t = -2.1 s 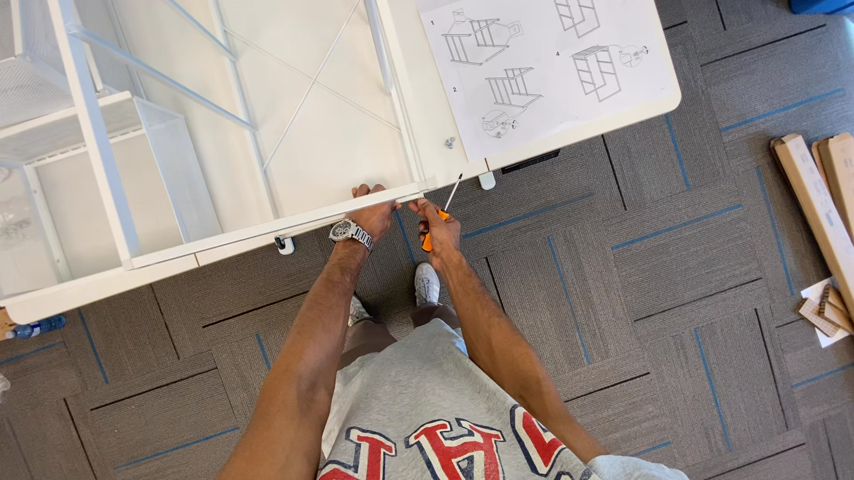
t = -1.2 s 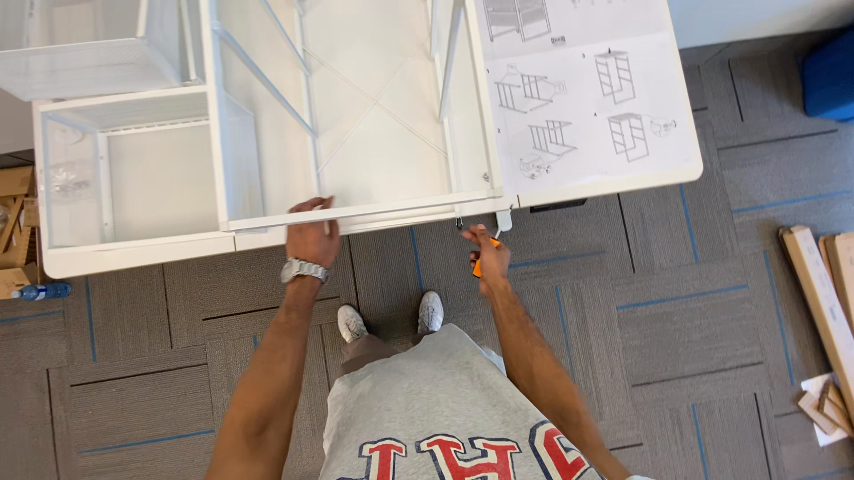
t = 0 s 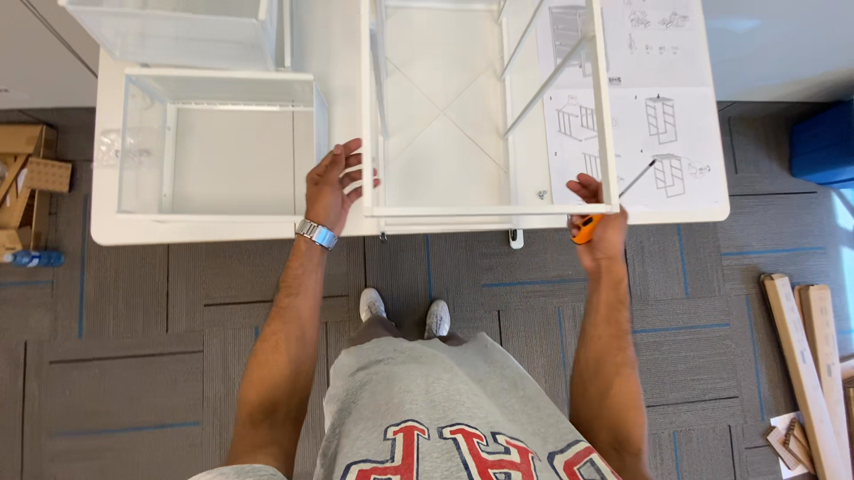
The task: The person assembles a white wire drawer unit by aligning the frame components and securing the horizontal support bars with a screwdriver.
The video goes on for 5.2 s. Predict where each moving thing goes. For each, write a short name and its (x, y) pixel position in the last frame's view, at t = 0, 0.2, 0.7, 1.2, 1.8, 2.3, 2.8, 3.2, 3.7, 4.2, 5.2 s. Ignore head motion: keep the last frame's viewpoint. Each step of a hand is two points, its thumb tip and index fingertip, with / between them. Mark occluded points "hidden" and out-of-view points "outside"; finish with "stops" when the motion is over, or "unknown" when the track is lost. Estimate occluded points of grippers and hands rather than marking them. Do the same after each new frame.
white metal drawer unit frame: (470, 93) (466, 78) (467, 70) (480, 68) (485, 54) (475, 47) (437, 34) (429, 37) (442, 40) (477, 46) (489, 43)
orange-handled screwdriver: (607, 211) (630, 183) (637, 148) (633, 129) (634, 142) (620, 143) (575, 164) (548, 168) (555, 172) (613, 188) (644, 194)
left hand: (339, 148)/(356, 143) (337, 114)/(375, 114) (367, 92)/(382, 83) (380, 75)/(391, 63) (410, 35)/(422, 21) (412, 17)/(425, 2) (494, 2)/outside (536, 35)/(513, 10) (585, 54)/(557, 33) (606, 80)/(583, 59) (567, 141)/(563, 144)
right hand: (605, 184)/(581, 180) (631, 154)/(598, 153) (608, 130)/(599, 127) (600, 125)/(607, 108) (606, 131)/(611, 113) (594, 136)/(597, 120) (555, 152)/(546, 153) (533, 160)/(533, 153) (536, 174)/(539, 165) (591, 170)/(576, 174) (617, 173)/(616, 168)

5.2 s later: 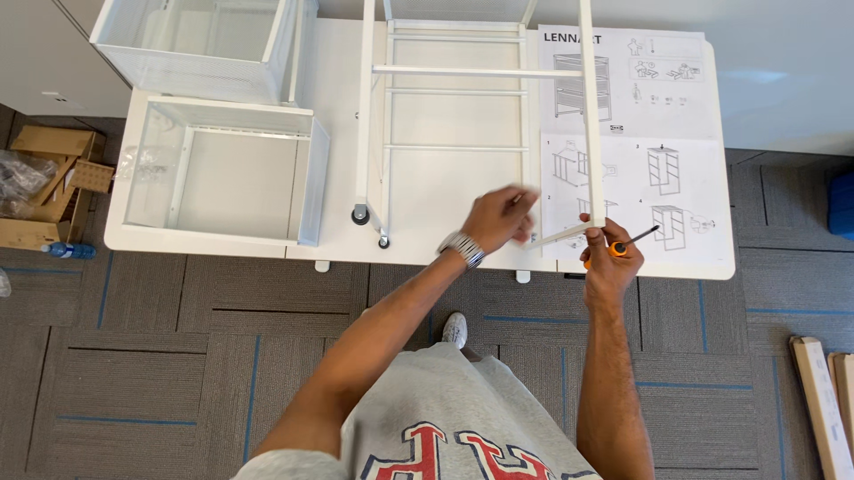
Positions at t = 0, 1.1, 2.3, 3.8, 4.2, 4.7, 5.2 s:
white metal drawer unit frame: (470, 91) (451, 93) (430, 103) (444, 76) (409, 81) (398, 92) (409, 81)
orange-handled screwdriver: (618, 248) (617, 241) (400, 237) (610, 249) (566, 257) (525, 253) (520, 245)
left hand: (535, 191)/(536, 191) (380, 134)/(393, 124) (386, 143)/(397, 135) (423, 94)/(437, 67) (467, 98)/(456, 109) (487, 113)/(486, 99) (516, 107)/(506, 97)
right hand: (590, 225)/(592, 220) (595, 212)/(612, 212) (373, 213)/(373, 220) (586, 228)/(587, 235) (546, 239)/(546, 239) (508, 237)/(504, 239) (506, 228)/(500, 236)

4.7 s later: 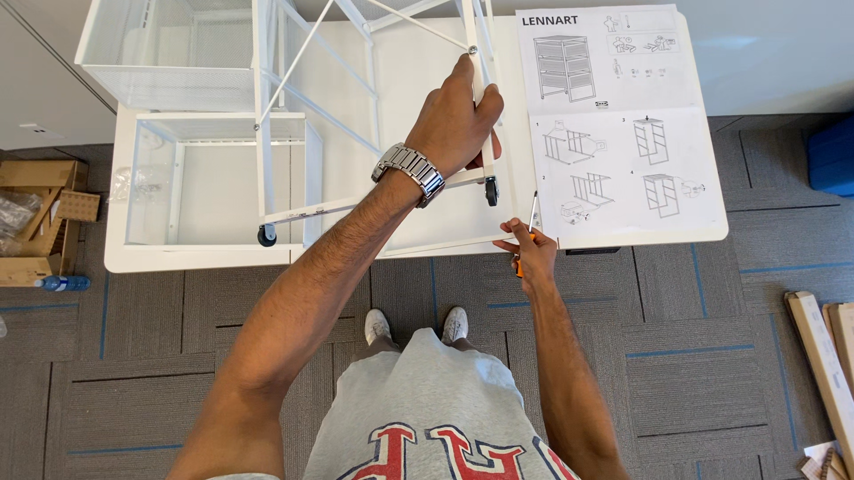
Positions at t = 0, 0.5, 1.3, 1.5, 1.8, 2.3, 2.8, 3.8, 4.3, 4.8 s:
white metal drawer unit frame: (394, 87) (402, 75) (428, 76) (429, 78) (427, 80) (427, 78) (427, 80) (434, 70) (439, 78) (464, 65)
orange-handled screwdriver: (530, 235) (523, 227) (520, 220) (521, 219) (514, 220) (522, 216) (564, 183) (593, 192) (594, 216) (591, 204)
left hand: (490, 95)/(485, 83) (514, 88)/(501, 81) (556, 107)/(534, 70) (557, 114)/(534, 77) (555, 124)/(538, 82) (551, 135)/(538, 94) (389, 77)/(408, 64) (356, 111)/(369, 110) (349, 112)/(351, 101) (359, 113)/(359, 93)
right hand: (511, 220)/(507, 224) (507, 212)/(503, 222) (501, 217)/(507, 220) (502, 217)/(508, 219) (495, 220)/(502, 221) (504, 223)/(506, 219) (548, 181)/(542, 176) (578, 169)/(564, 176) (596, 191)/(574, 192) (568, 200)/(558, 188)

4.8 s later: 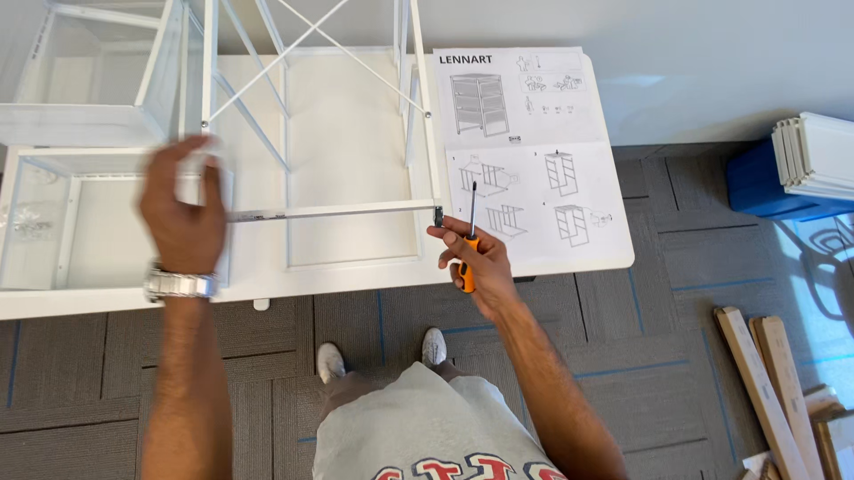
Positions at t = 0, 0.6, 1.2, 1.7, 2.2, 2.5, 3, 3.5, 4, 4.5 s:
white metal drawer unit frame: (331, 107) (326, 101) (326, 108) (314, 105) (317, 108) (327, 111) (358, 113) (356, 113) (322, 118) (322, 119)
orange-handled screwdriver: (470, 241) (457, 231) (465, 238) (461, 233) (458, 236) (468, 245) (452, 232) (459, 232) stops
left hand: (204, 157)/(202, 137) (403, 209)/(402, 204) (404, 209)/(396, 212) (402, 208)/(397, 209) (400, 206)/(398, 204) (402, 208)/(396, 207) (398, 209)/(399, 201) (398, 204)/(399, 196) (408, 202)/(409, 193) (414, 206)/(419, 191)
right hand: (445, 239)/(441, 226) (436, 209)/(428, 213) (443, 220)/(434, 218) (448, 207)/(431, 215) (439, 215)/(428, 218) (451, 230)/(439, 223) (439, 220)/(427, 223) (431, 226)/(423, 220) (436, 223)/(442, 208) (445, 215)/(456, 207)

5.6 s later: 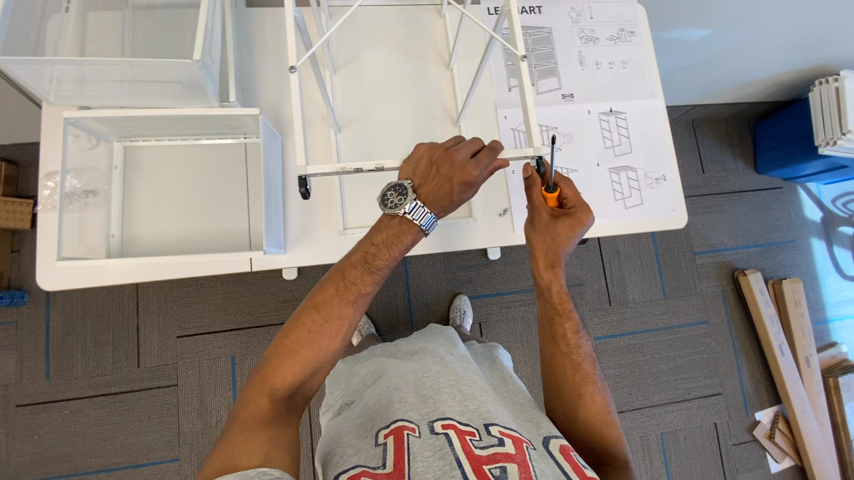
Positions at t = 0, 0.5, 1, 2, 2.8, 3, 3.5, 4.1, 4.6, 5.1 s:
white metal drawer unit frame: (403, 69) (406, 71) (404, 72) (404, 68) (409, 71) (413, 73) (406, 71) (408, 54) (407, 44) (407, 44)
orange-handled screwdriver: (551, 193) (552, 190) (545, 194) (546, 195) (553, 195) (556, 191) (573, 187) (599, 98) (636, 52) (626, 16)
left hand: (504, 165)/(494, 149) (505, 162)/(494, 150) (503, 161)/(493, 150) (504, 165)/(493, 150) (307, 147)/(297, 126) (315, 151)/(306, 132) (313, 149)/(297, 118) (307, 151)/(293, 137) (311, 86)/(288, 75) (480, 50)/(483, 40)
right hand: (529, 170)/(536, 168) (529, 168)/(539, 167) (527, 169)/(536, 170) (529, 172)/(540, 163) (536, 169)/(542, 167) (541, 166)/(546, 167) (548, 161)/(558, 159) (605, 104)/(607, 74) (634, 75)/(656, 57) (643, 4)/outside

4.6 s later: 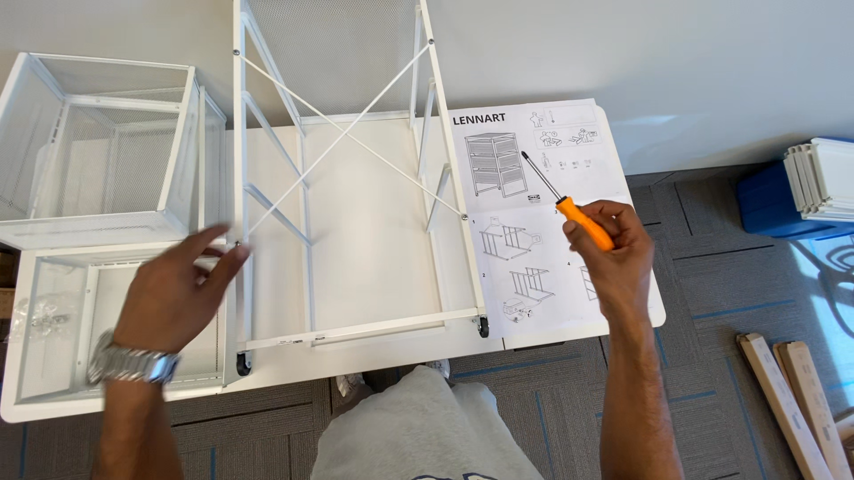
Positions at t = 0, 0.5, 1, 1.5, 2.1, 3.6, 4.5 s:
orange-handled screwdriver: (566, 205) (542, 192) (515, 181) (503, 183) (498, 180) (482, 202) (479, 204)
left hand: (246, 255)/(231, 235) (421, 196)/(426, 183) (413, 186)/(425, 181) (404, 180)/(415, 167) (394, 170)/(400, 168) (403, 180)/(397, 179) (405, 180)/(396, 181)
right hand: (566, 227)/(585, 210) (554, 187)/(565, 167) (516, 175)/(530, 154) (504, 183)/(513, 159) (492, 190)/(503, 160) (488, 208)/(518, 200) (499, 190)/(515, 198)

